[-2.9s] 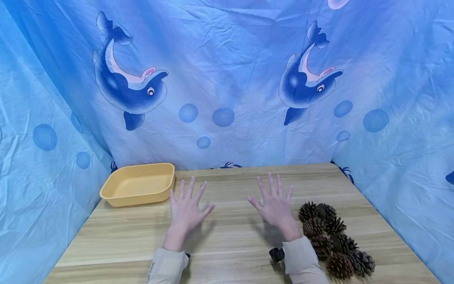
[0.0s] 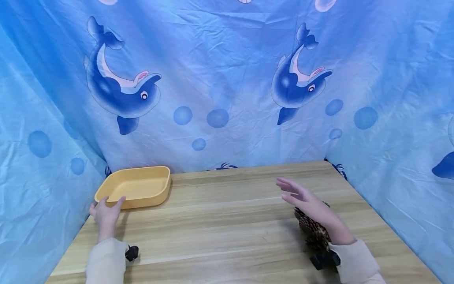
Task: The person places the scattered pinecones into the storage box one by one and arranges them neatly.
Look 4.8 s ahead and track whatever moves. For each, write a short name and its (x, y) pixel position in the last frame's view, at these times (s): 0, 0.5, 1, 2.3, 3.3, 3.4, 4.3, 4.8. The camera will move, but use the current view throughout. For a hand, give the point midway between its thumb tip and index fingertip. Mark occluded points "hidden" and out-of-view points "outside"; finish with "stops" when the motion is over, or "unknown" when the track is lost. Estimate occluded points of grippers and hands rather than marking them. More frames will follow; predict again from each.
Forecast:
yellow plastic storage box: (133, 187) (133, 187) (133, 187) (133, 187) (136, 187) (136, 186) (144, 191) (161, 197)
brown pinecone: (336, 260) (336, 260) (336, 260) (336, 260) (335, 257) (335, 257) (331, 249) (324, 248)
left hand: (106, 197) (102, 198) (103, 198) (101, 197) (102, 196) (102, 196) (109, 199) (126, 200)
right hand: (277, 187) (302, 203) (322, 225) (329, 261) (330, 261) (330, 260) (328, 250) (322, 249)

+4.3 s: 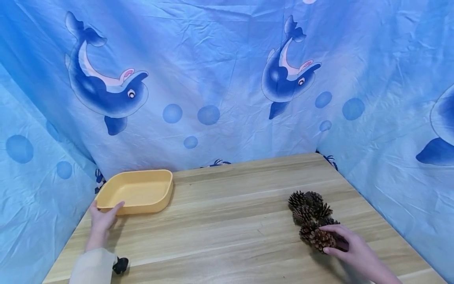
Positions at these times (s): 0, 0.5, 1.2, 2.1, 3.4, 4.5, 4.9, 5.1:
yellow plastic storage box: (135, 192) (154, 198) (177, 212) (209, 236) (243, 254) (249, 259) stops
brown pinecone: (323, 241) (316, 240) (313, 240) (309, 241) (302, 242) (273, 228) (256, 223) (246, 221)
left hand: (99, 202) (117, 202) (141, 207) (175, 216) (210, 234) (216, 241) stops
right hand: (320, 241) (315, 240) (311, 241) (308, 243) (301, 242) (270, 228) (253, 222) (243, 220)

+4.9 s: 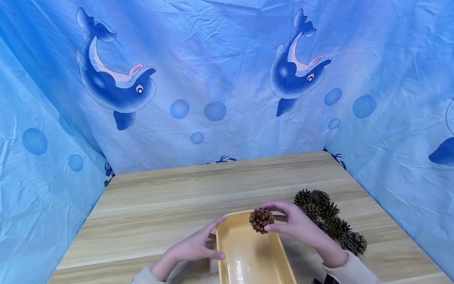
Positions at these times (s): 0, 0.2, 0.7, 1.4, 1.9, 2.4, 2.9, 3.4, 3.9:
yellow plastic storage box: (253, 256) (254, 256) (254, 256) (254, 249) (253, 242) stops
brown pinecone: (261, 220) (251, 218) (236, 218) (232, 215) (233, 215) (231, 217) stops
left hand: (221, 237) (221, 237) (220, 233) (220, 222) stops
right hand: (258, 219) (248, 217) (232, 215) (227, 213) (228, 213) (225, 216) stops

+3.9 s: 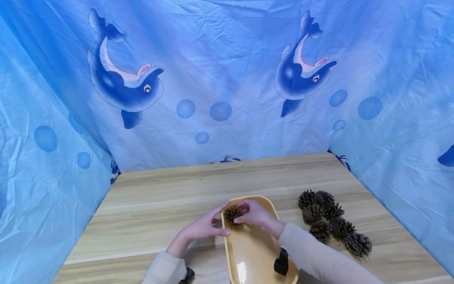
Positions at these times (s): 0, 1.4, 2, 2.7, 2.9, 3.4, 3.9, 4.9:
left hand: (226, 218) (225, 218) (225, 218) (225, 218) (225, 219) (223, 223) (222, 227) (222, 230)
right hand: (232, 217) (253, 213) (263, 222) (271, 226) (277, 223) (307, 216) (329, 222) (323, 229)

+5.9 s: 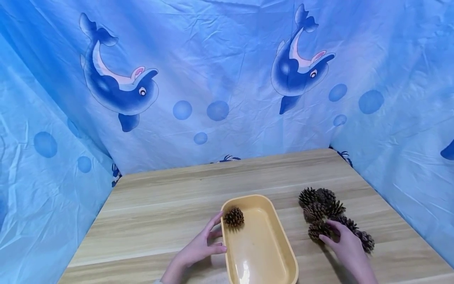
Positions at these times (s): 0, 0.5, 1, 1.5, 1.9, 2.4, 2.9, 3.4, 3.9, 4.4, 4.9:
brown pinecone: (319, 231) (319, 232) (317, 230) (316, 223) (313, 220) (305, 215) (295, 212) (284, 209) (275, 207) (270, 201) (264, 199)
right hand: (322, 230) (320, 229) (320, 228) (320, 225) (316, 220) (308, 213) (299, 210) (288, 206) (279, 205) (275, 199) (267, 197)

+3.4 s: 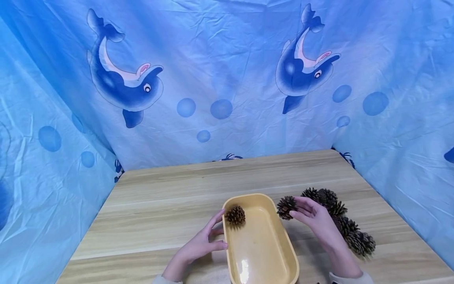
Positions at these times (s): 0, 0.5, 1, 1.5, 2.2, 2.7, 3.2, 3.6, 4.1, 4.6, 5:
brown pinecone: (287, 207) (278, 206) (274, 200) (267, 198) (257, 196) (254, 199) (255, 204) (254, 206) (252, 209) stops
right hand: (290, 205) (281, 204) (277, 198) (269, 196) (259, 193) (255, 198) (253, 202) (251, 205) (250, 208) (252, 210) (253, 209)

